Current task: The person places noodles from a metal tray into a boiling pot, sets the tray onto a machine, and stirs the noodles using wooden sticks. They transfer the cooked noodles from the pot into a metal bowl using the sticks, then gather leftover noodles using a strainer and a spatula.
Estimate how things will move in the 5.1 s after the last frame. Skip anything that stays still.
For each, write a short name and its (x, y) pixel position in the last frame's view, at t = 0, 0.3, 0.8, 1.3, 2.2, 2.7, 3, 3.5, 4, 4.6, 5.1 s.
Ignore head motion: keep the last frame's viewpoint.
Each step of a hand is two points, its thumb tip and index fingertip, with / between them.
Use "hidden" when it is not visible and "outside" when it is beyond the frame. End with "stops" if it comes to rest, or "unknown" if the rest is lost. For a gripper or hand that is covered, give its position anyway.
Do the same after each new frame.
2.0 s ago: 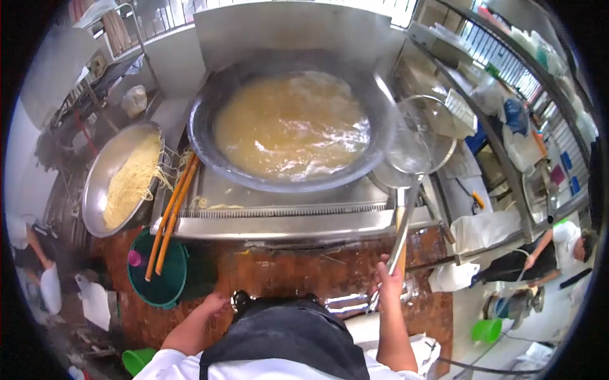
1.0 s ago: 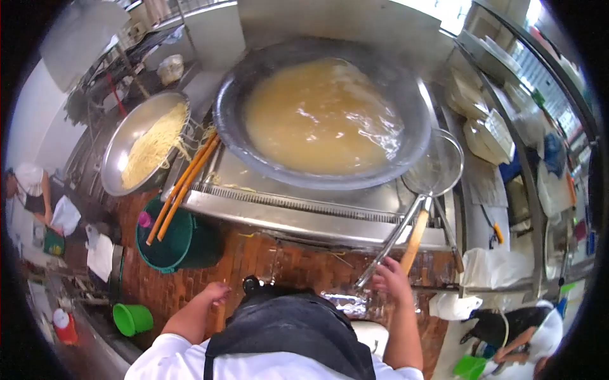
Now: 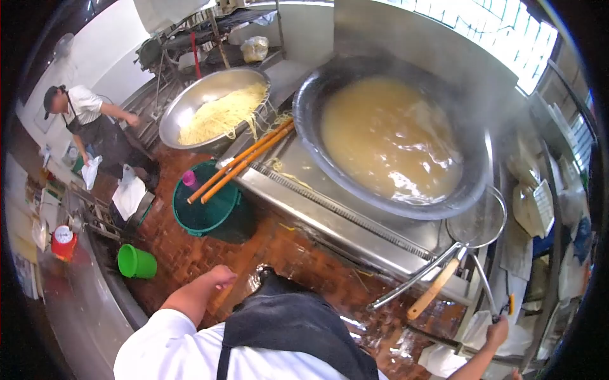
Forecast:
pair of long wooden sticks: (242, 160) (242, 160) (257, 150) (249, 157) (376, 261) (415, 253) (396, 246) (367, 245) stops
long metal spatula: (481, 273) (485, 285) (502, 294) (485, 269) (489, 300) (484, 337) (490, 322) (446, 232) (300, 173) (262, 158) (298, 171)
left hand: (237, 276)/(231, 283) (246, 239)/(243, 237) (216, 190)/(205, 168) (207, 209)/(208, 199) (275, 279)/(282, 266) (335, 284)/(337, 273) (356, 276)/(353, 258) (291, 254)/(287, 243) (224, 250)/(221, 248) (212, 217)/(212, 222) (199, 229)/(197, 235)
right hand: (497, 326)/(498, 321) (507, 338)/(508, 335) (481, 376)/(491, 372) (456, 361)/(468, 359) (436, 366)/(444, 370) outside outside (445, 351)/(459, 341) (363, 228)/(362, 195) (269, 139)/(281, 123) (328, 171)/(337, 150)

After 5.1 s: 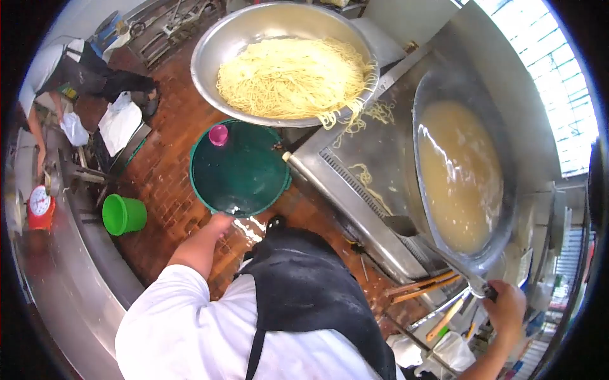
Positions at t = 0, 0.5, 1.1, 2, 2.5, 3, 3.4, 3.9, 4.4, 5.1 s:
long metal spatula: (438, 251) (394, 198) (401, 185) (396, 194) (387, 180) (393, 151) (385, 184) (410, 187) (402, 198) (427, 116)
clump of stray noodles: (380, 113) (380, 113) (380, 113) (380, 113) (380, 113) (380, 113) (351, 133) (346, 146) (350, 143) (345, 33)
left hand: (235, 220)/(230, 225) (263, 234)/(259, 235) (266, 228)/(262, 226) (374, 99)/(374, 89) (274, 62)/(262, 53) (334, 165)/(346, 142) (339, 109)/(337, 90) (326, 160)/(324, 150) (323, 185)/(322, 175) (320, 191)/(319, 180)
right hand: (486, 303)/(494, 285) (422, 265)/(428, 248) (432, 243)/(441, 238) (402, 283)/(408, 279) (385, 251)/(386, 259) (383, 169)/(374, 180) (393, 221)/(378, 231) (432, 264)/(439, 264) (440, 236)/(441, 242) (474, 194)/(471, 205)

